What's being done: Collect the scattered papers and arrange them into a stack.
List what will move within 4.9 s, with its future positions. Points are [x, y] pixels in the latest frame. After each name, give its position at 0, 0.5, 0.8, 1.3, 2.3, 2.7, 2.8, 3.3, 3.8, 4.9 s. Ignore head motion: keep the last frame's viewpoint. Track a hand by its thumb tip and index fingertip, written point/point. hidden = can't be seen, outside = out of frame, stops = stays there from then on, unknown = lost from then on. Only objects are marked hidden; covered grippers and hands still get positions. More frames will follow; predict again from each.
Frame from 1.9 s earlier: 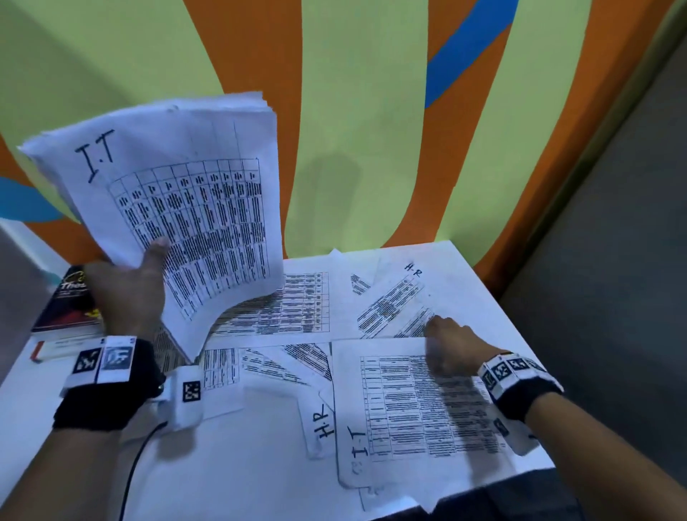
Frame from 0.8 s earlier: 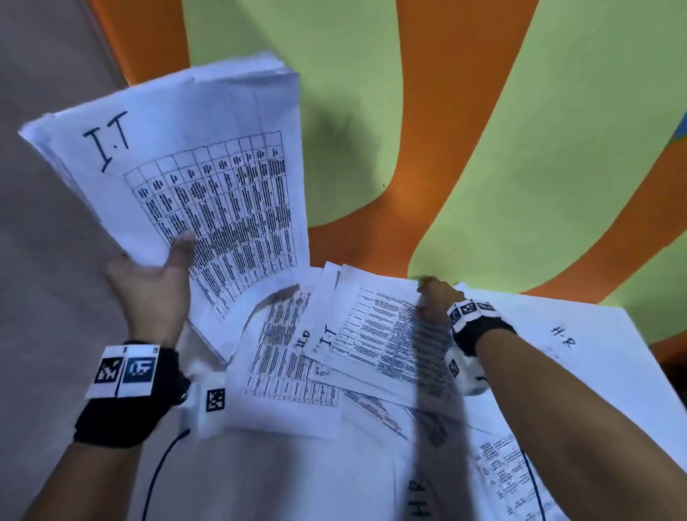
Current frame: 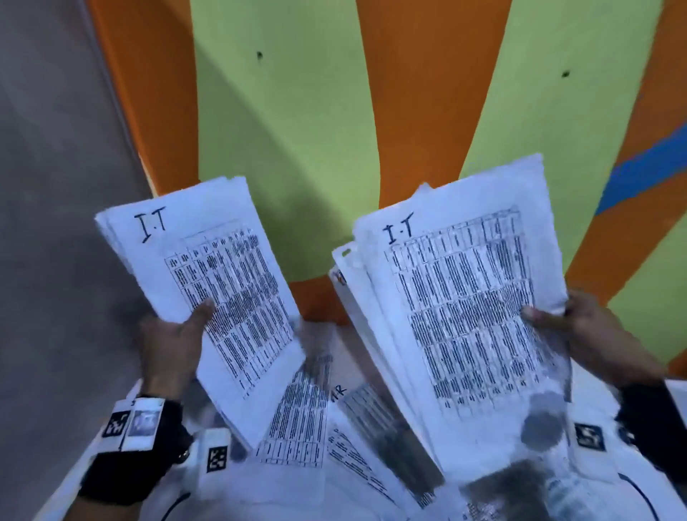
thick paper stack marked I.T: [215, 295] [328, 408] [370, 410] [400, 404] [420, 376] [415, 376] [414, 374] [416, 361] [414, 367] [324, 320]
thin bunch of sheets marked I.T: [467, 317] [422, 382] [416, 409] hidden hidden hidden hidden hidden hidden hidden
printed sheets marked I.T: outside outside outside outside outside outside outside outside outside [531, 508]
printed sheet marked H.R: [532, 434] [532, 434] [532, 434] [532, 434] [532, 434] [532, 434] [532, 434] [532, 434] [532, 434] [472, 398]
left hand: [216, 294]/[190, 316] [352, 375]/[345, 375] [344, 378]/[357, 378] [368, 405]/[356, 384] [375, 356]/[348, 321] [361, 343]/[355, 323] [356, 336]/[352, 317] [364, 345]/[351, 325] [372, 363]/[355, 348] [305, 335]/[290, 342]
right hand: [510, 314]/[528, 328] [454, 389]/[449, 382] [445, 427]/[444, 410] [436, 445]/[450, 402] [491, 337]/[574, 276] [480, 348]/[510, 305] [481, 350]/[491, 331] [474, 363]/[489, 342] [468, 375]/[475, 352] [509, 429]/[495, 409]

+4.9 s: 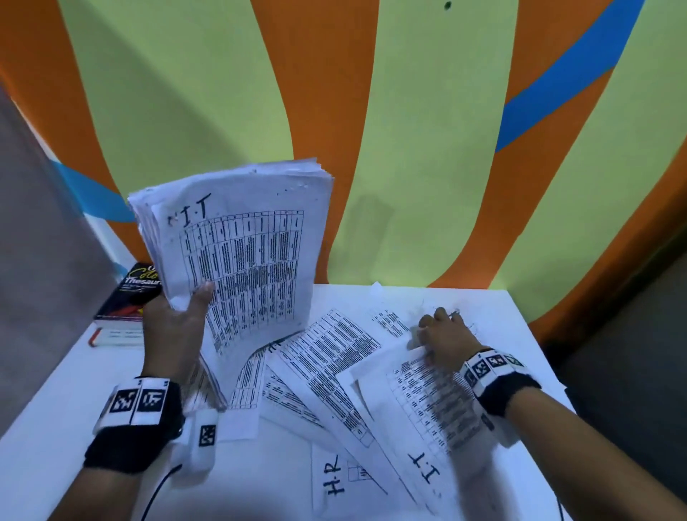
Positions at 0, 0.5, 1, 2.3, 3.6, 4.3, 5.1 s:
thick paper stack marked I.T: [236, 269] [192, 260] [155, 270] [150, 275] [328, 320] [342, 332] [344, 318]
printed sheets marked I.T: [435, 414] [430, 411] [370, 394] [416, 338] hidden hidden hidden
printed sheet marked HR: [333, 371] [333, 371] [333, 371] [335, 277] hidden hidden hidden
left hand: [213, 282]/[204, 292] [170, 272]/[155, 265] [132, 285]/[128, 287] [123, 278]/[118, 294] [291, 325]/[219, 269] [311, 327]/[281, 278] [320, 319]/[295, 326]
right hand: [429, 356]/[420, 341] [416, 347]/[410, 352] [368, 363]/[373, 320] [460, 308]/[472, 316] [383, 331]/[396, 308] [394, 328]/[453, 265] [397, 312]/[408, 296]

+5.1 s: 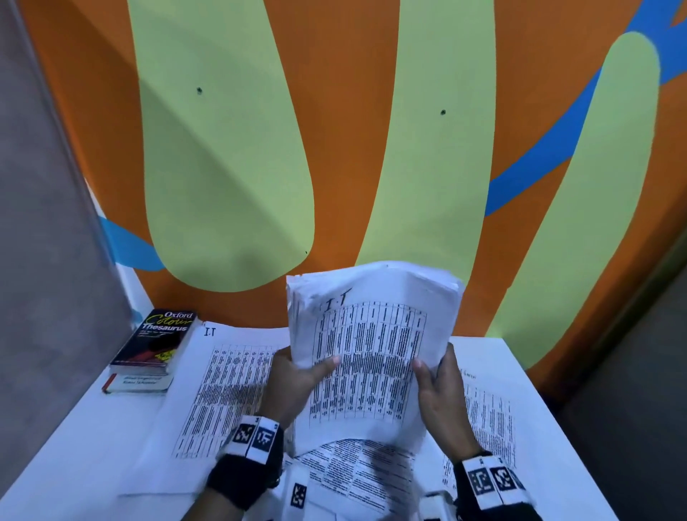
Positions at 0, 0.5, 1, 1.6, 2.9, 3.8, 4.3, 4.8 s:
thick paper stack marked I.T: [365, 360] [300, 328] [124, 312] [142, 299] [169, 298] [207, 303] [247, 302] [230, 316]
printed sheet with small IT label: [215, 403] [215, 403] [206, 403] [304, 379] [332, 417] [448, 428] [476, 452] [495, 430]
unlabelled printed table sheet: [360, 473] [360, 473] [360, 473] [360, 473] [360, 473] [360, 473] [360, 473] [362, 415]
left hand: [346, 360]/[318, 368] [267, 337]/[254, 367] [93, 331]/[66, 376] [107, 318]/[106, 342] [137, 315]/[120, 343] [185, 315]/[162, 351] [223, 313]/[212, 338] [207, 328]/[190, 357]
right hand: [413, 354]/[421, 339] [356, 369]/[378, 351] [243, 404]/[276, 370] [379, 354]/[383, 357] [371, 383]/[378, 390] [475, 417]/[493, 443] [509, 456]/[537, 442] [531, 416]/[534, 416]

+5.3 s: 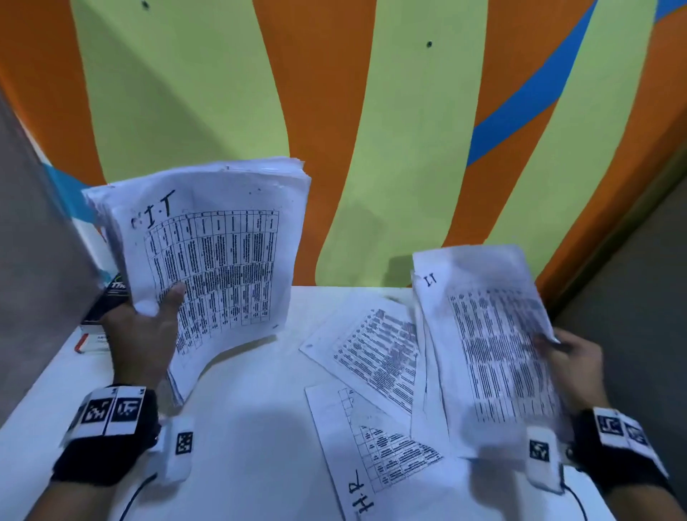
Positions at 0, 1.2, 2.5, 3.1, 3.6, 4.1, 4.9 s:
thick paper stack marked I.T: [209, 271] [243, 278] [336, 361] [342, 277] [331, 304] [246, 265] [232, 282]
printed sheet with small IT label: [494, 349] [493, 392] [370, 337] hidden hidden hidden hidden
unlabelled printed table sheet: [370, 354] [370, 354] [370, 354] [370, 354] [370, 354] [342, 387] [395, 416]
left hand: [189, 281]/[161, 302] [220, 281]/[189, 293] [331, 318]/[335, 313] [307, 284]/[282, 285] [298, 290]/[278, 287] [220, 273]/[210, 274] [199, 286]/[158, 261]
right hand: [536, 341]/[530, 337] [534, 379]/[527, 376] [396, 331]/[390, 334] [382, 279]/[426, 240] [362, 292]/[392, 256] [359, 384]/[396, 354] [440, 397]/[446, 401]

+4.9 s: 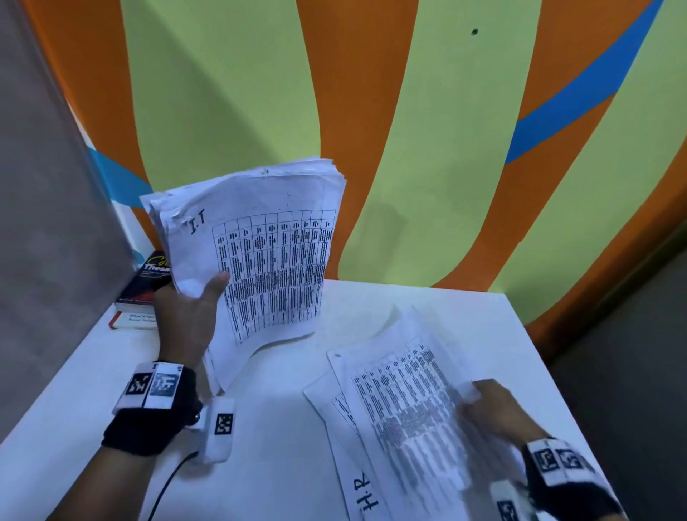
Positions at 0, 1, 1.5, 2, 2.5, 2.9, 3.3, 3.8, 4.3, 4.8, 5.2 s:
thick paper stack marked I.T: [258, 271] [199, 265] [191, 267] [295, 283] [343, 307] [355, 288] [350, 276] [346, 277] [349, 292] [353, 300] [342, 315]
unlabelled printed table sheet: [413, 419] [425, 385] [403, 433] [419, 310] hidden hidden hidden hidden hidden hidden hidden
left hand: [226, 273]/[189, 247] [169, 269]/[152, 287] [161, 272]/[145, 275] [250, 267]/[246, 253] [309, 284]/[302, 276] [328, 277]/[268, 217] [318, 262]/[289, 232] [300, 255]/[279, 232] [297, 275]/[290, 254] [296, 282]/[287, 260] [307, 264]/[306, 252]
right hand: [461, 403]/[466, 408] [456, 339]/[456, 332] [417, 379]/[404, 361] [451, 313]/[449, 317] [417, 267]/[397, 269] [402, 282]/[420, 258] [399, 271]/[407, 252] [394, 266]/[424, 233] [408, 264]/[423, 242] [410, 286]/[427, 263] [403, 259]/[408, 253]

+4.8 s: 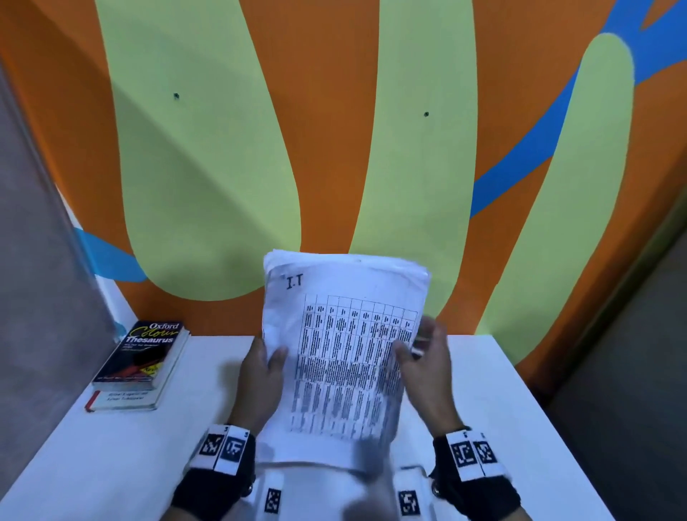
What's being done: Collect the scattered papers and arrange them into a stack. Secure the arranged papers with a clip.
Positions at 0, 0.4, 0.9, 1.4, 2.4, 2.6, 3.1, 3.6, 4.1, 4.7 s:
thick paper stack marked I.T: [341, 360] [331, 379] [330, 351] [332, 393] [326, 377] [325, 378] [328, 361] [334, 369] [320, 326] [313, 357]
left hand: [283, 346]/[274, 324] [293, 329]/[292, 318] [235, 336]/[227, 330] [248, 384]/[234, 355] [254, 376]/[236, 360] [245, 380]/[231, 360] [293, 345]/[219, 292] [295, 311]/[296, 290] [265, 309]/[247, 285] [270, 352]/[260, 328]
right hand: [396, 342]/[410, 318] [386, 317]/[390, 311] [418, 345]/[415, 335] [411, 385]/[415, 378] [396, 385]/[406, 371] [404, 386]/[411, 372] [409, 310]/[411, 314] [395, 297]/[400, 287] [375, 299]/[380, 287] [359, 334]/[360, 323]

